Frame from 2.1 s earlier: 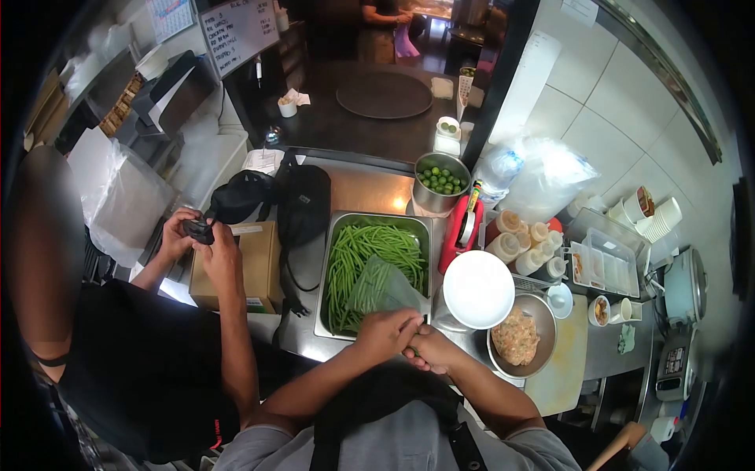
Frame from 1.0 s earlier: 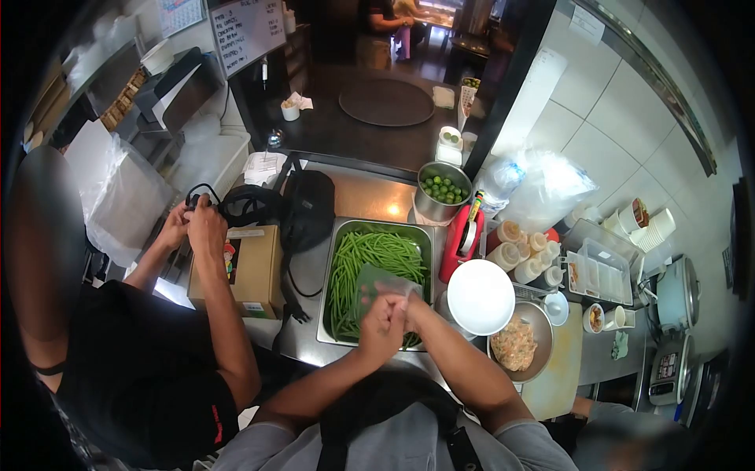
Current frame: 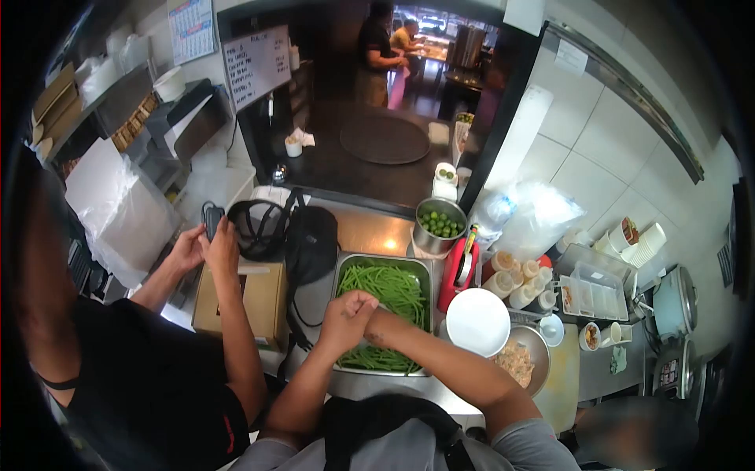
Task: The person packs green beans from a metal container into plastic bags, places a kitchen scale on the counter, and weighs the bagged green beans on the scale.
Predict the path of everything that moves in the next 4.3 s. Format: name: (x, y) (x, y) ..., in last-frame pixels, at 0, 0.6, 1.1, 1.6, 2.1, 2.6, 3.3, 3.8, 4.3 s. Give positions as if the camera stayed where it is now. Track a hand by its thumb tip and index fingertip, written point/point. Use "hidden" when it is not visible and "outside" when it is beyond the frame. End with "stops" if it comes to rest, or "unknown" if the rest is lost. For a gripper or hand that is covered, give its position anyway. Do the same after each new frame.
clear plastic bag of green beans: hidden hidden (361, 326) (387, 312) (381, 348) (378, 352) (398, 367) (452, 376) (434, 383)
left hand: (374, 303)/(375, 304) (385, 311)/(385, 303) (363, 292)/(363, 287) (376, 316)/(377, 306) (375, 332)/(368, 344) (375, 343)/(369, 357) (396, 359)/(390, 363) (448, 375)/(437, 380) (428, 382)/(420, 380)
right hand: (350, 327)/(345, 320) (350, 333)/(336, 322) (379, 328)/(372, 316) (385, 293)/(382, 295) (390, 355)/(386, 351) (399, 368)/(396, 371) (411, 403)/(414, 381) (456, 415)/(460, 393) (468, 409)/(464, 397)

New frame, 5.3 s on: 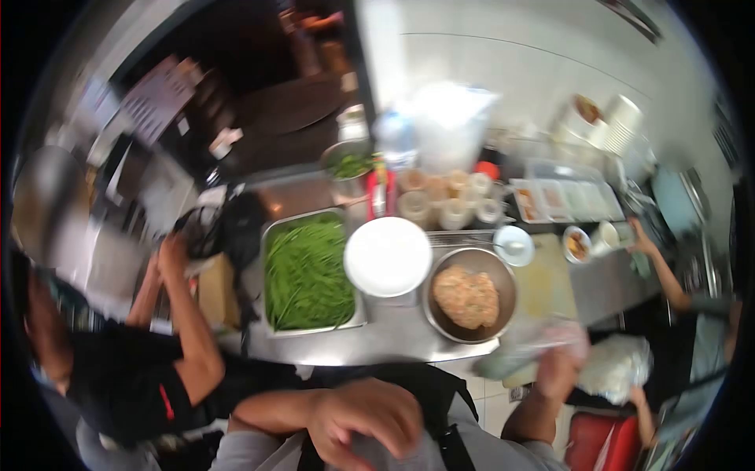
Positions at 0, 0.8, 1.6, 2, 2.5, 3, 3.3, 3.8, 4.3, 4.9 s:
clear plastic bag of green beans: (519, 353) (431, 255) (272, 176) (292, 165) stops
left hand: (379, 462)/(398, 445) outside (286, 304)/(286, 303) (284, 304)/(284, 303) (309, 294)/(310, 247) (362, 372)/(404, 335) (370, 370)/(413, 334) (347, 310)/(362, 307) (274, 282)/(278, 286) (266, 288)/(275, 288)
right hand: (551, 344)/(552, 329) (470, 223)/(474, 209) (274, 151)/(280, 152) (300, 141)/(302, 141) outside unknown

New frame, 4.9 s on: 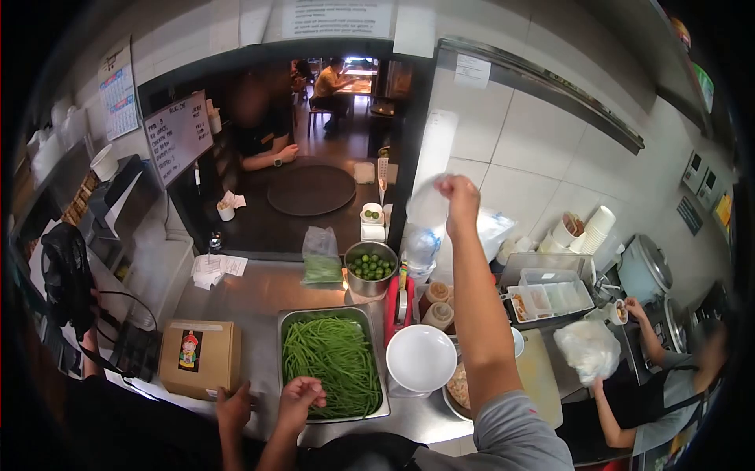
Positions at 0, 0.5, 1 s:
empty clear plastic bag: (427, 207) (297, 395) (313, 379)
left hand: (312, 384)/(317, 384) (272, 354)/(284, 356) (304, 380)/(295, 378)
right hand: (448, 185)/(442, 191) (338, 431)/(340, 424) (318, 380)/(320, 370)

